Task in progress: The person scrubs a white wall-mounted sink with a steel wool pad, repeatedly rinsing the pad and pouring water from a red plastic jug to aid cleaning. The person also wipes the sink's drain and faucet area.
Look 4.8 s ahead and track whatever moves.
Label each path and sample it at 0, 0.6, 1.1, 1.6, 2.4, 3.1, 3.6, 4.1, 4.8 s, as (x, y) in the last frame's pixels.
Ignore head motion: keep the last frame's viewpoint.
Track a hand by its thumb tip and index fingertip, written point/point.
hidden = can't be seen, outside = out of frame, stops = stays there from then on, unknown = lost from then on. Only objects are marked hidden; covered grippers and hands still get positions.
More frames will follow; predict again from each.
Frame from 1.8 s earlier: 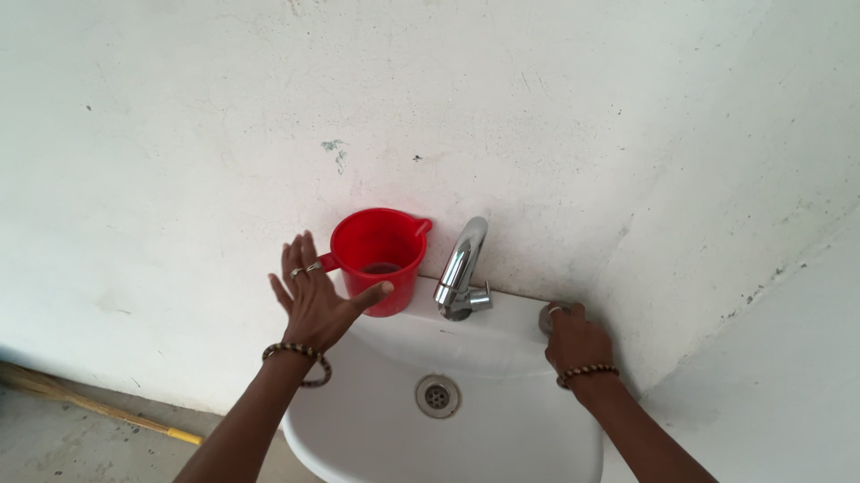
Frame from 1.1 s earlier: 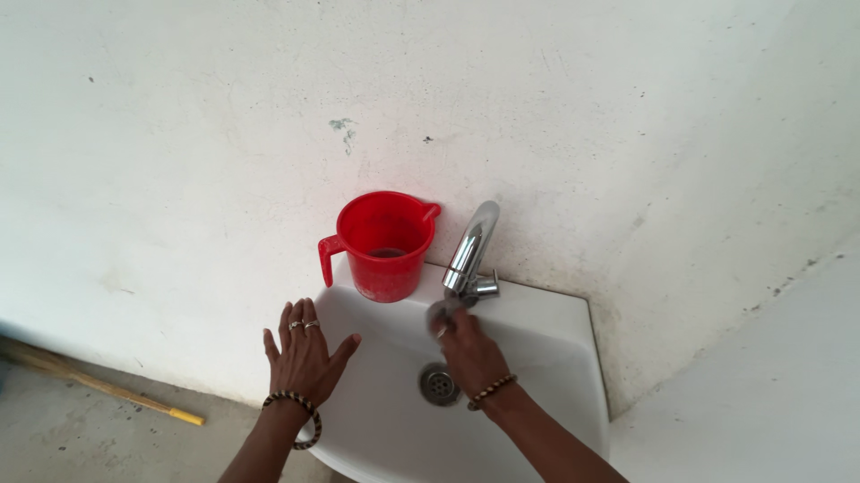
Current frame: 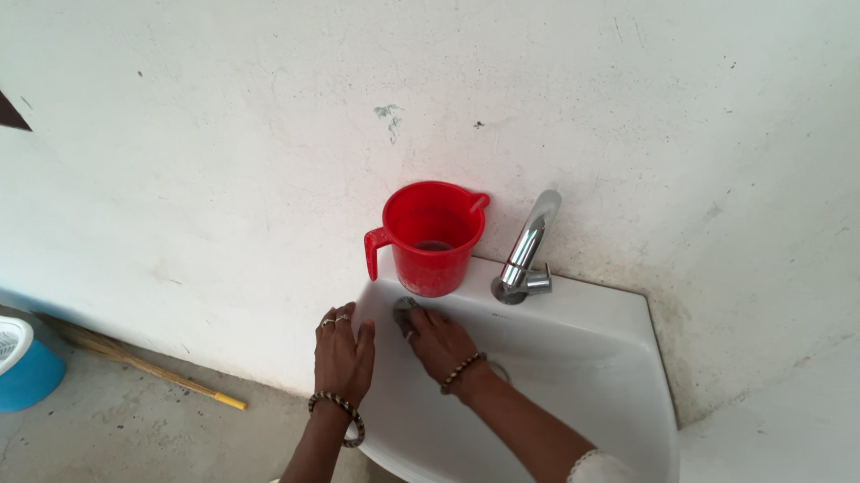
grey steel wool scrubbing pad: (404, 311) (418, 361) (430, 408) (404, 388) (391, 406) (392, 403) (527, 465) (519, 411) (458, 453)
left hand: (367, 322)/(351, 309) (361, 329)/(350, 317) (354, 338)/(347, 320) (353, 332)/(349, 325) (331, 319)/(349, 327) (344, 355)/(337, 345) (385, 383)/(345, 354) (405, 372)/(348, 351) (416, 375)/(366, 339)
right hand: (413, 340)/(408, 327) (582, 394)/(586, 388) (431, 425)/(424, 392) (416, 410)/(399, 372) (389, 421)/(374, 388) (382, 408)/(376, 387) (521, 467)/(507, 448) (525, 419)/(519, 411) (446, 446)/(452, 441)

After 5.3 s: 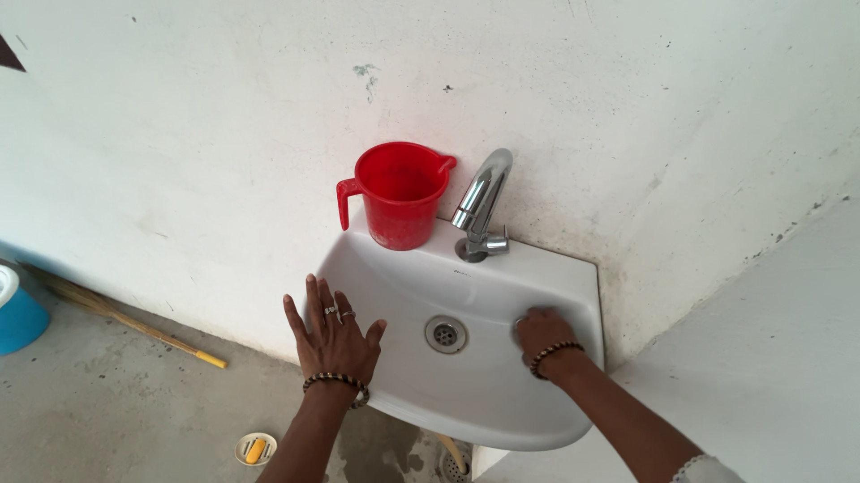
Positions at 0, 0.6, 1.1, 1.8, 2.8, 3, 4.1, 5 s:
grey steel wool scrubbing pad: (520, 329) (609, 322) (573, 250) (546, 368) (543, 407) (498, 404) (408, 387) (373, 370)
left hand: (380, 323)/(335, 291) (379, 324)/(334, 292) (380, 322)/(333, 290) (378, 331)/(343, 306) (415, 372)/(377, 340) (410, 370)/(383, 348) (348, 342)/(348, 329) (316, 319)/(330, 317)
right hand: (528, 352)/(531, 343) (575, 344)/(572, 330) (575, 289)/(575, 268) (562, 377)/(552, 369) (565, 437)/(528, 390) (516, 434)/(490, 386) (419, 422)/(399, 366) (366, 391)/(386, 360)

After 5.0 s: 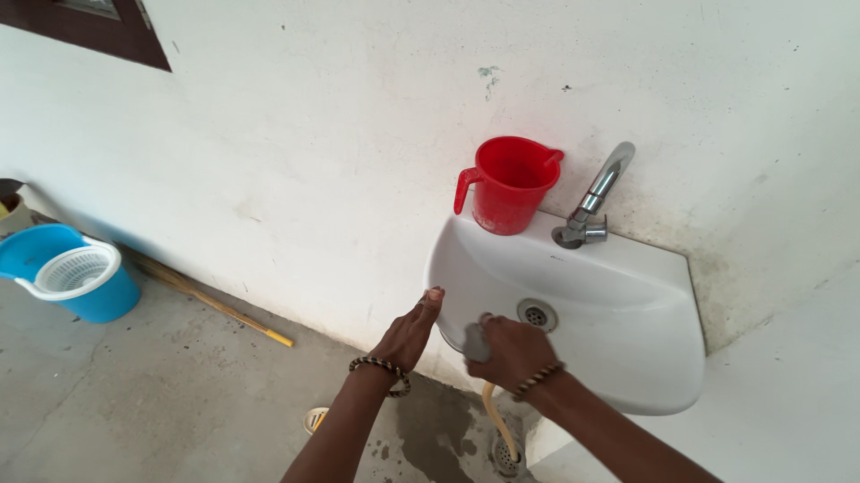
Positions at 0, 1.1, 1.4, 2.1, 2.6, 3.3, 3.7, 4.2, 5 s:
grey steel wool scrubbing pad: (476, 342) (560, 386) (666, 413) (512, 368) hidden hidden hidden hidden hidden
left hand: (436, 290)/(431, 293) (497, 349)/(474, 333) (510, 361)/(476, 339) (466, 331)/(447, 327) (425, 327)/(418, 325) (406, 333)/(395, 336) (397, 342)/(387, 343) (460, 347)/(447, 345) (527, 380)/(495, 347)
right hand: (470, 360)/(486, 333) (567, 413)/(559, 365) (690, 414)/(652, 396) (530, 429)/(491, 389) (492, 397)/(473, 364) (430, 360)/(428, 345) (455, 364)/(447, 338) (603, 430)/(587, 404) (642, 433)/(644, 430)

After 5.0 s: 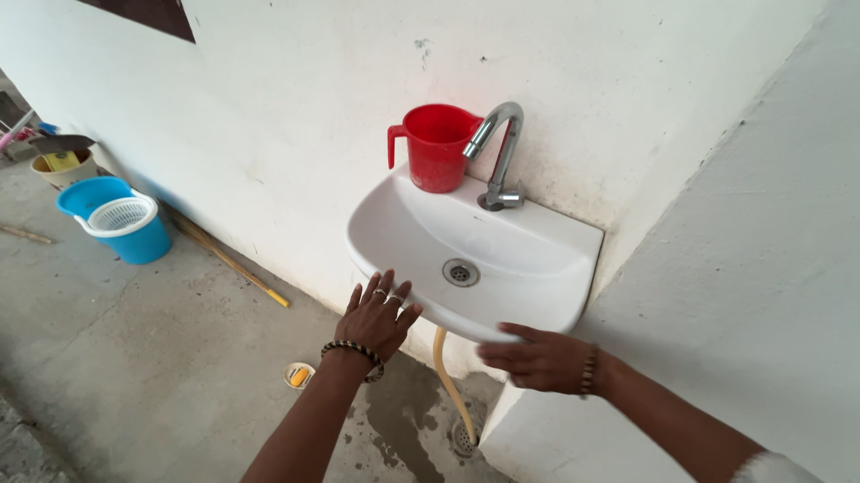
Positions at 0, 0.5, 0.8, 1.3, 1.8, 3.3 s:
grey steel wool scrubbing pad: hidden (546, 323) (489, 298) (480, 306) (472, 314) (455, 308)
left hand: (418, 308)/(405, 284) (413, 302)/(397, 278) (413, 300)/(395, 272) (409, 299)/(394, 277) (397, 286)/(387, 270) (354, 249)/(337, 222)
right hand: (517, 374)/(521, 372) (551, 334)/(550, 309) (477, 308)/(487, 320) (517, 314)/(522, 309) (466, 307)/(452, 308) (440, 306)/(438, 299)

